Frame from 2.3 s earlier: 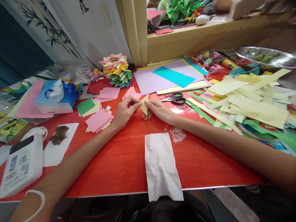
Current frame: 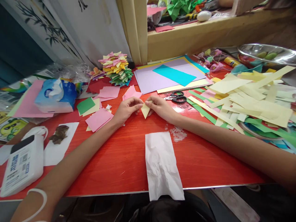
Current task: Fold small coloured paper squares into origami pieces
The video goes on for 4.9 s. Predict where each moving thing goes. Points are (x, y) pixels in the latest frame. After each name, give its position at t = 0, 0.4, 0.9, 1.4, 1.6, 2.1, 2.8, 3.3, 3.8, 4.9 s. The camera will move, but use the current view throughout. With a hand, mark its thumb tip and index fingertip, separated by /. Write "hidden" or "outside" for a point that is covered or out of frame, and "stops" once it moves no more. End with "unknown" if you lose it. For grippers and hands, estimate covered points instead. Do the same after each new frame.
small pale yellow origami piece: (145, 110) (146, 109) (146, 110) (145, 112) (145, 112) (144, 111) (143, 109) (145, 106) stops
left hand: (144, 105)/(143, 104) (145, 105)/(143, 107) (145, 106)/(142, 107) (145, 107)/(141, 108) (145, 106)/(140, 106) (144, 106)/(140, 105) (146, 110)/(145, 108) (145, 111)/(146, 110) (143, 107)/(149, 108) (143, 107)/(146, 106)

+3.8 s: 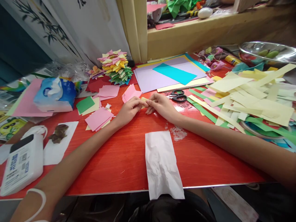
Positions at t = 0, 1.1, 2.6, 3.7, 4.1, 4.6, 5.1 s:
small pale yellow origami piece: (145, 102) (145, 103) (140, 109) (144, 103) stops
left hand: (143, 106)/(148, 107) (143, 106)/(146, 105) (142, 103)/(141, 104) (141, 103)/(142, 104) (140, 102)/(141, 98) stops
right hand: (145, 100)/(150, 103) (147, 100)/(149, 104) (143, 106)/(144, 108) (147, 100)/(148, 103) (148, 98)/(149, 99) (148, 98)/(149, 97) (148, 99)/(147, 99)

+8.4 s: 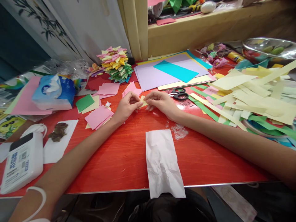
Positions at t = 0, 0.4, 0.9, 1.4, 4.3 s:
left hand: (145, 103)/(139, 101) (144, 102)/(137, 100) (143, 104)/(140, 99) (143, 103)/(143, 98) (172, 73)/(177, 75)
right hand: (147, 101)/(146, 101) (145, 97)/(146, 102) (145, 99)/(147, 102) (146, 98)/(146, 98) (148, 103)/(149, 108)

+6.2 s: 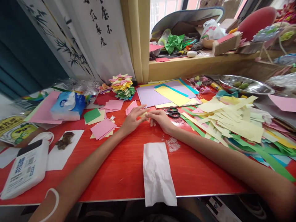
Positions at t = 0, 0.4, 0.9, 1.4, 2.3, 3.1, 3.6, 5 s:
left hand: (148, 118)/(151, 109) (145, 113)/(146, 112) (141, 110)/(141, 115) (144, 113)/(146, 114) (139, 111)/(144, 113) (145, 114)/(143, 117) (145, 115)/(142, 119) (135, 113)/(134, 107)
right hand: (147, 114)/(147, 120) (148, 111)/(146, 114) (142, 122)/(143, 127) (144, 118)/(144, 122) (148, 114)/(147, 118) (145, 117)/(146, 122) (144, 118)/(146, 124) (156, 105)/(151, 116)

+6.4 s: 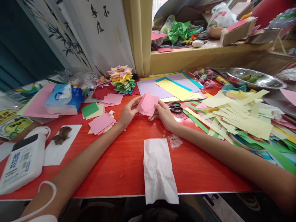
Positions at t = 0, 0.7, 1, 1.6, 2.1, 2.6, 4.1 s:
pink paper squares: (148, 105) (144, 105) (136, 100) (149, 105) (147, 107) (145, 113) (150, 114)
left hand: (141, 109)/(144, 96) (139, 104)/(139, 107) (129, 100)/(131, 103) (139, 104)/(142, 102) (142, 104)/(142, 100) (141, 105)/(140, 110) (146, 111)/(148, 111)
right hand: (154, 104)/(151, 103) (147, 111)/(144, 106) (146, 112)/(144, 108) (154, 101)/(153, 111) (151, 111)/(153, 118) (153, 104)/(147, 106) (152, 103)/(150, 107)

